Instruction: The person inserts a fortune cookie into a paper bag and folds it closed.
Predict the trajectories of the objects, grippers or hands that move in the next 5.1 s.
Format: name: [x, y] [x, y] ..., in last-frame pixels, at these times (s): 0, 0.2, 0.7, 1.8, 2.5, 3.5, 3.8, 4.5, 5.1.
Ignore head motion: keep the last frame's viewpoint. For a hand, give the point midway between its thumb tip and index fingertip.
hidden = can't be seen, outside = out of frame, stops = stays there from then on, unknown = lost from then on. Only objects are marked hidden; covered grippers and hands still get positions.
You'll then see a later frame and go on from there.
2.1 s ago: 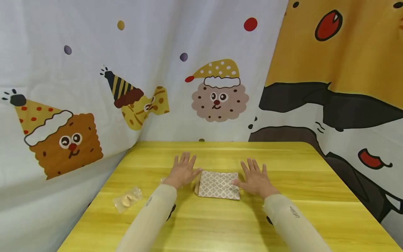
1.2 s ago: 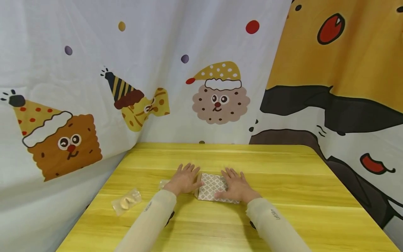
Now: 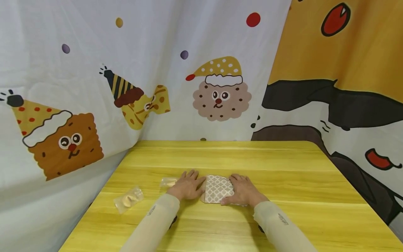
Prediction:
left hand: [206, 184] [206, 184] [205, 180] [210, 180] [209, 176] [207, 176] [198, 167] [170, 173] [170, 184]

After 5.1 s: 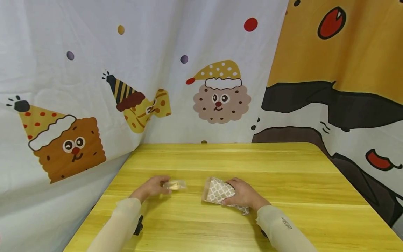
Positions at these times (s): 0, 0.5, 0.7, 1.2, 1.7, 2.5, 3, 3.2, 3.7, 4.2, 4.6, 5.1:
fortune cookie in clear wrapper: [174, 185] [183, 183] [190, 185] [204, 188] [206, 189] [207, 189] hidden hidden hidden hidden hidden hidden
fortune cookie in clear wrapper: [130, 202] [130, 202] [130, 202] [130, 202] [130, 202] [130, 202] [130, 202] [130, 202] [130, 202] [130, 202] [133, 201] [143, 195]
left hand: [171, 186] [182, 186] [189, 186] [204, 189] [197, 184] [206, 186] [211, 186] [206, 185] [166, 182] [128, 196] [130, 205] [140, 197]

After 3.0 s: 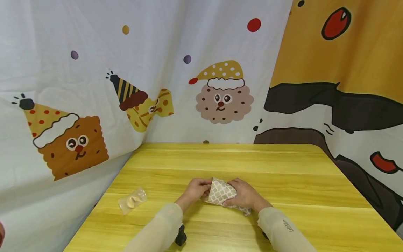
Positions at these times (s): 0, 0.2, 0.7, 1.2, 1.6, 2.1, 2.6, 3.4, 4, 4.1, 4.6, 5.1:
patterned paper bag: [226, 194] [226, 194] [226, 194] [226, 194] [226, 194] [226, 195] [226, 194] [227, 195] [226, 195] [226, 195] [226, 194] [225, 179]
fortune cookie in clear wrapper: [132, 201] [132, 201] [132, 201] [132, 201] [134, 200] [144, 194] [183, 184] [209, 190] [208, 190] [209, 190] hidden hidden
left hand: [213, 186] [207, 185] [168, 182] [129, 195] [132, 204] [142, 196] [181, 185] [210, 188] [203, 188] [206, 189] [212, 190] [206, 175]
right hand: [226, 194] [225, 194] [226, 194] [226, 194] [226, 194] [226, 194] [226, 194] [226, 194] [226, 194] [226, 194] [226, 195] [227, 177]

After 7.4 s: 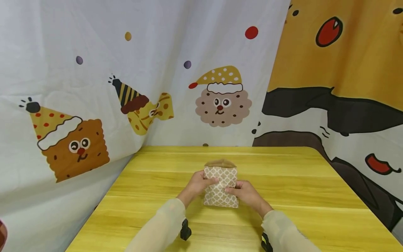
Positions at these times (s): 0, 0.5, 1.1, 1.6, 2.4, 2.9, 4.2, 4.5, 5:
patterned paper bag: [221, 184] [224, 188] [225, 196] [226, 200] [224, 202] [227, 203] [217, 198] [223, 197] [221, 197]
left hand: [219, 179] [220, 176] [215, 175] [214, 179] [224, 180] [212, 180] [213, 178] [213, 182] [208, 172]
right hand: [227, 191] [227, 178] [232, 175] [233, 179] [225, 180] [229, 182] [237, 177] [238, 180] [234, 178]

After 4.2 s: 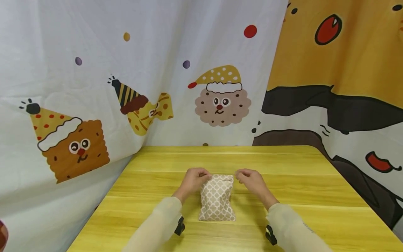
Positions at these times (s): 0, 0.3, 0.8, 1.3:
left hand: [212, 178] [213, 181] [207, 172] [222, 182]
right hand: [237, 177] [237, 179] [234, 177] [226, 181]

